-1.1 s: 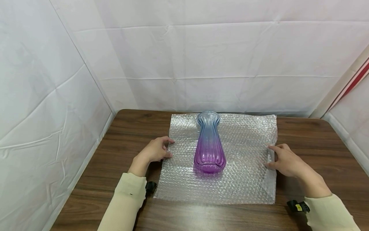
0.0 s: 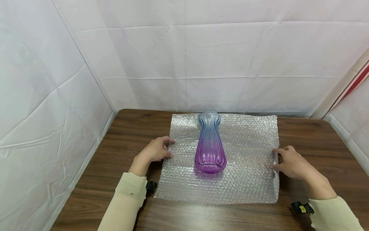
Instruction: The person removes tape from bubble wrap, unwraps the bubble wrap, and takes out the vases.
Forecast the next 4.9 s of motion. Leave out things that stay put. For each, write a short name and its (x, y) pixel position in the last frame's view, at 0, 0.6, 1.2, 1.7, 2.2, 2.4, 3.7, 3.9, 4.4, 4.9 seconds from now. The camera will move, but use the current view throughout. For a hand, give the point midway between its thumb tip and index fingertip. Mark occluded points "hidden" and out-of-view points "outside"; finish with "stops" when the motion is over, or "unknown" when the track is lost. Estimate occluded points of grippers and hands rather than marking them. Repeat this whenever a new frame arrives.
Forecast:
right hand: (272, 156) (274, 157) (275, 157) (277, 157) stops

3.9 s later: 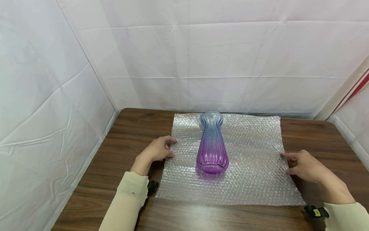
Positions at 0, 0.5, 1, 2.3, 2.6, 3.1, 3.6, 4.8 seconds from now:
left hand: (178, 147) (178, 147) (178, 147) (178, 147) (177, 147) (175, 143) (172, 134) (192, 133)
right hand: (282, 160) (280, 160) (280, 161) (280, 161) (281, 160) (282, 157) (277, 144) (250, 139)

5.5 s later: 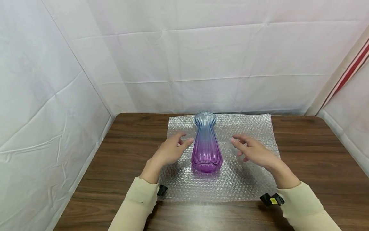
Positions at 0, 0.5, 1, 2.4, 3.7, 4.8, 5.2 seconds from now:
blue and purple glass vase: (206, 143) (206, 143) (206, 143) (206, 143) (206, 142) (201, 138) (199, 138)
left hand: (192, 136) (196, 136) (199, 136) (205, 138) (205, 136) (201, 135) (198, 134)
right hand: (231, 137) (225, 137) (221, 138) (213, 140) (213, 138) (208, 138) (206, 138)

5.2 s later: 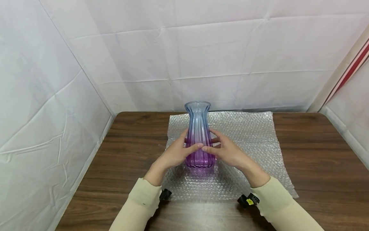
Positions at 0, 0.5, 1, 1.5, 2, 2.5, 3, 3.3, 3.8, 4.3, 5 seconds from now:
blue and purple glass vase: (199, 136) (197, 135) (194, 134) (191, 132) (188, 130) (184, 129) (181, 130) (178, 130) (174, 129) (170, 129) (165, 127)
left hand: (199, 133) (196, 133) (192, 133) (189, 134) (188, 134) (183, 133) (180, 133) (179, 133) (176, 132) (173, 131) (169, 129)
right hand: (206, 137) (205, 136) (201, 135) (199, 135) (194, 134) (192, 134) (189, 134) (187, 134) (183, 134) (179, 134) (175, 131)

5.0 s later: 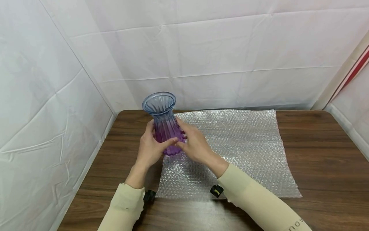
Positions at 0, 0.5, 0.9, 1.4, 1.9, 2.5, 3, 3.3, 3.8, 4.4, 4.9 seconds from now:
blue and purple glass vase: (167, 126) (164, 125) (162, 124) (159, 123) (156, 121) (154, 119) (151, 118) (148, 117) (146, 116) stops
left hand: (170, 128) (167, 126) (165, 126) (163, 124) (160, 122) (157, 121) (154, 119) (152, 118) (149, 118) stops
right hand: (176, 129) (175, 127) (173, 127) (170, 125) (168, 123) (166, 123) (166, 123) (165, 123) (162, 125) stops

